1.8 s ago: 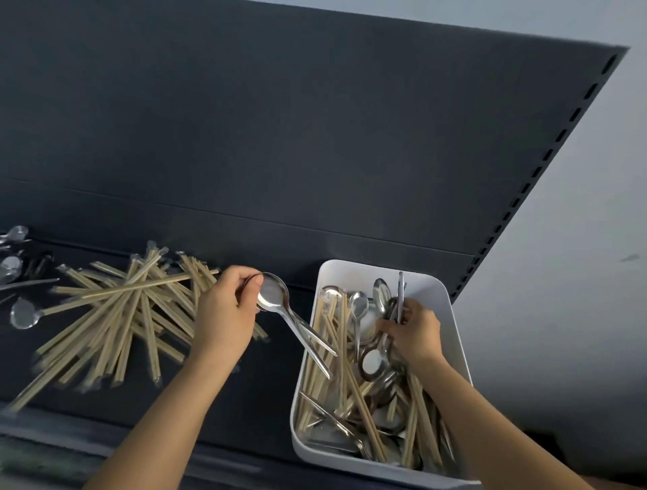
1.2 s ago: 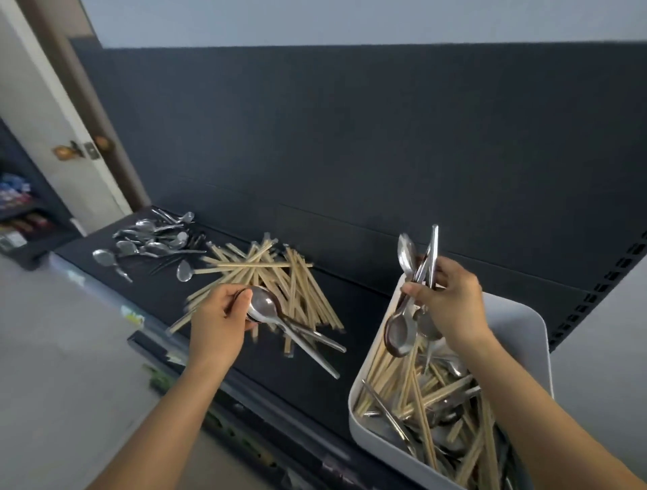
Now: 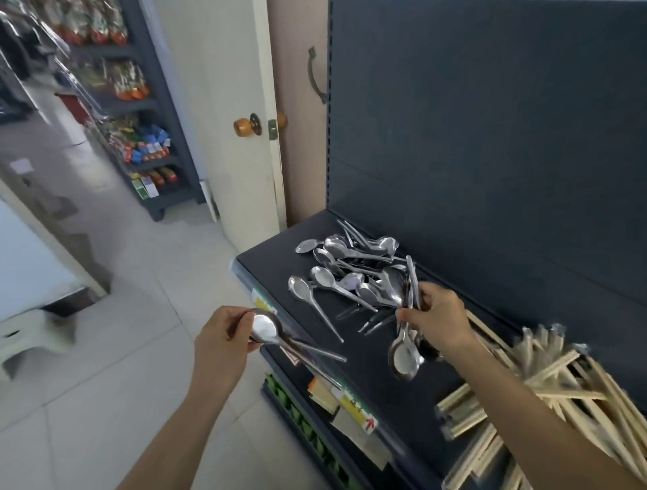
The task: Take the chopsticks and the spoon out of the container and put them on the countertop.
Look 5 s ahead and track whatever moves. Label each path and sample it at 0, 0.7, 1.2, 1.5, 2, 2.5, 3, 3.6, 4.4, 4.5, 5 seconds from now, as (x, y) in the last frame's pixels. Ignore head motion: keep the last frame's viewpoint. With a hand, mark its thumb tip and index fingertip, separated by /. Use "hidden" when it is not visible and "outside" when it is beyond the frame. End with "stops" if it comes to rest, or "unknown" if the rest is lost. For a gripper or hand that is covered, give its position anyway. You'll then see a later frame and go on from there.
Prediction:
pair of metal spoons: (287, 343) (341, 262) (351, 254) (352, 249) (348, 254) (343, 244) hidden hidden hidden hidden hidden
bunch of metal spoons: (406, 321) (384, 270) (391, 275) (390, 281) (383, 280) (390, 274) hidden hidden hidden hidden hidden
left hand: (248, 316)/(252, 316) (324, 239)/(326, 241) (353, 237)/(355, 237) (361, 245)/(364, 235) (369, 253)/(380, 243) (412, 301)/(428, 293) outside outside outside outside outside
right hand: (395, 315)/(406, 306) (378, 275)/(383, 267) (392, 279)/(392, 271) (394, 284)/(397, 269) (401, 281)/(409, 263) (485, 349)/(504, 330) outside unknown

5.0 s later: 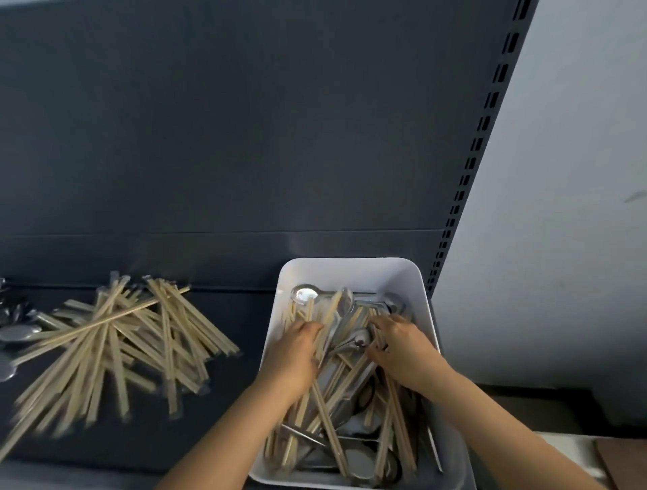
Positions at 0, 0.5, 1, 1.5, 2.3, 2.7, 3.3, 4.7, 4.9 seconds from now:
bunch of wrapped wooden chopsticks: (313, 372) (293, 321) (297, 325) (300, 320) (279, 299) (280, 300) (231, 288) (130, 339) (131, 341)
bunch of wrapped wooden chopsticks: (394, 394) (394, 394) (394, 395) (393, 399) (402, 373) (412, 353) (342, 314) (166, 343) (166, 343)
left hand: (315, 354)/(324, 314) (294, 318)/(279, 256) (306, 325)/(263, 256) (305, 318)/(290, 283) (286, 298)/(268, 266) (290, 297)/(272, 266) (237, 285)/(216, 259) (141, 321)/(133, 284) (162, 322)/(163, 289)
right hand: (366, 342)/(369, 324) (379, 344)/(385, 330) (360, 350)/(379, 343) (377, 378)/(389, 365) (394, 352)/(395, 354) (412, 351)/(405, 361) (344, 305)/(332, 319) (179, 310)/(185, 292) (206, 304)/(210, 285)

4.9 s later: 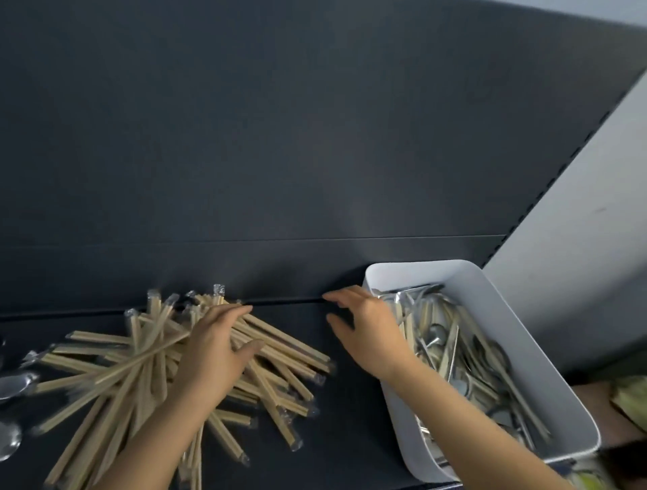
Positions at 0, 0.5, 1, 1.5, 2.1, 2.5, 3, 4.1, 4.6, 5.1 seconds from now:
bundle of wrapped wooden chopsticks: (412, 360) (412, 360) (417, 358) (425, 319) (410, 286) (401, 286) (394, 272) (272, 321) (172, 359) (186, 364)
bundle of wrapped wooden chopsticks: hidden (435, 389) (435, 389) (436, 383) (424, 374) (424, 359) (437, 349) (393, 267) (259, 338) (261, 357)
left hand: (263, 342)/(251, 305) (415, 326)/(410, 293) (410, 370)/(403, 357) (422, 331)/(417, 323) (416, 295)/(419, 286) (413, 296)/(413, 284) (407, 283)/(409, 271) (295, 325)/(286, 301) (184, 352)/(177, 322) (223, 339)/(225, 311)
right hand: (330, 316)/(323, 295) (446, 327)/(443, 310) (467, 320)/(459, 294) (460, 361)/(435, 342) (435, 374)/(419, 343) (426, 356)/(423, 345) (438, 349)/(435, 347) (386, 277)/(394, 286) (244, 333)/(249, 338) (268, 335)/(268, 322)

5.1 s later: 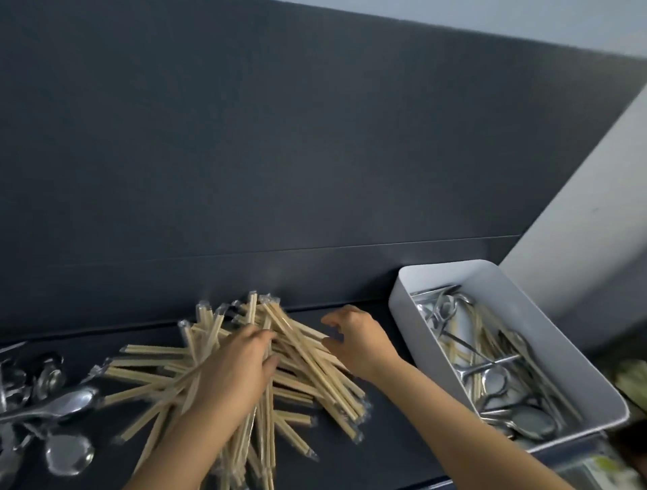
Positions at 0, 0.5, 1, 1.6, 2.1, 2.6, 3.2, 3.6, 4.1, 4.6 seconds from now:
bundle of wrapped wooden chopsticks: (247, 369) (251, 356) (251, 356) (251, 356) (251, 356) (251, 356) (251, 356) (251, 356) (251, 356) hidden
small bunch of metal spoons: hidden (447, 324) (447, 324) (460, 323) (475, 292) (534, 277) (541, 284) (550, 280) (518, 275) (400, 332)
pair of metal spoons: hidden (464, 372) (464, 372) (464, 372) (464, 372) (469, 370) (456, 355) (472, 334) (462, 281) (238, 416)
left hand: (287, 341)/(283, 316) (388, 321)/(382, 300) (461, 304)/(449, 287) (463, 307)/(451, 292) (462, 296)/(455, 283) (476, 353)/(476, 342) (489, 366)/(476, 352) (504, 326)/(493, 324) (460, 269)/(472, 263) (228, 416)/(222, 400)
right hand: (324, 336)/(320, 324) (469, 316)/(460, 297) (453, 303)/(429, 285) (459, 307)/(443, 303) (473, 299)/(473, 300) (521, 284)/(517, 286) (527, 289)/(525, 291) (530, 286)/(533, 289) (498, 283)/(497, 287) (386, 333)/(391, 345)

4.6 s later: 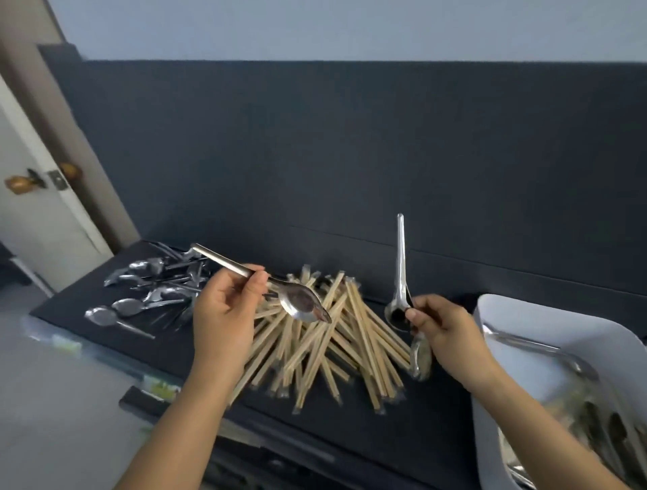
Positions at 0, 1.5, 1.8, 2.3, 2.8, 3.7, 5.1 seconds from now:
small bunch of metal spoons: (402, 298) (173, 225) (181, 229) (185, 240) (179, 243) hidden hidden
pair of metal spoons: (271, 286) (135, 249) (149, 247) (157, 259) (155, 257) hidden hidden
left hand: (262, 272)/(265, 269) (135, 242)/(138, 251) (154, 245)/(153, 251) (165, 259)/(165, 261) (155, 254)/(157, 249) (320, 371)/(329, 346) outside/(544, 462)
right hand: (406, 311)/(404, 318) (210, 245)/(217, 248) (221, 250)/(228, 254) (223, 265)/(228, 268) (220, 266)/(226, 266) (473, 423)/(481, 388) (615, 426)/(599, 394)

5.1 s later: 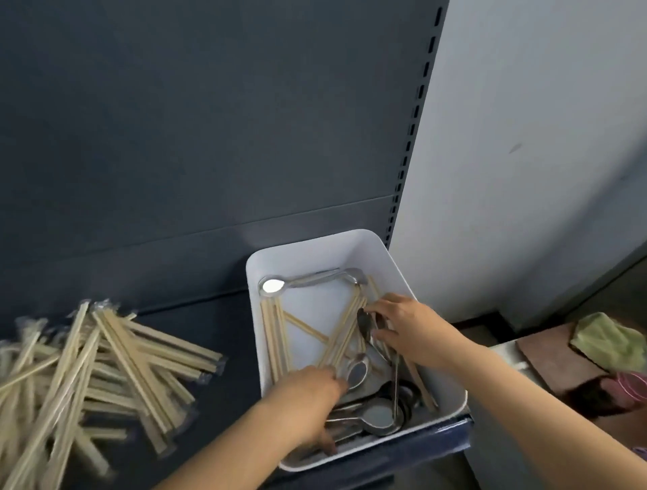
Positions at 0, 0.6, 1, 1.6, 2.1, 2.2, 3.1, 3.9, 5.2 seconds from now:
pair of metal spoons: (349, 409) (354, 400) (336, 350) (270, 320) (244, 332) (244, 334) (193, 359) outside outside
bunch of metal spoons: (379, 343) (381, 343) (382, 334) (365, 326) (357, 323) (360, 322) (335, 268) outside outside
left hand: (329, 443)/(339, 387) (339, 419)/(334, 394) (320, 366)/(320, 362) (260, 346)/(259, 348) (234, 366)/(233, 362) (236, 367)/(234, 363) (198, 400)/(196, 405) outside outside
right hand: (371, 328)/(359, 305) (378, 335)/(362, 321) (380, 318)/(366, 305) (368, 330)/(345, 305) (361, 322)/(342, 318) (366, 323)/(349, 322) (332, 254)/(331, 251) outside outside

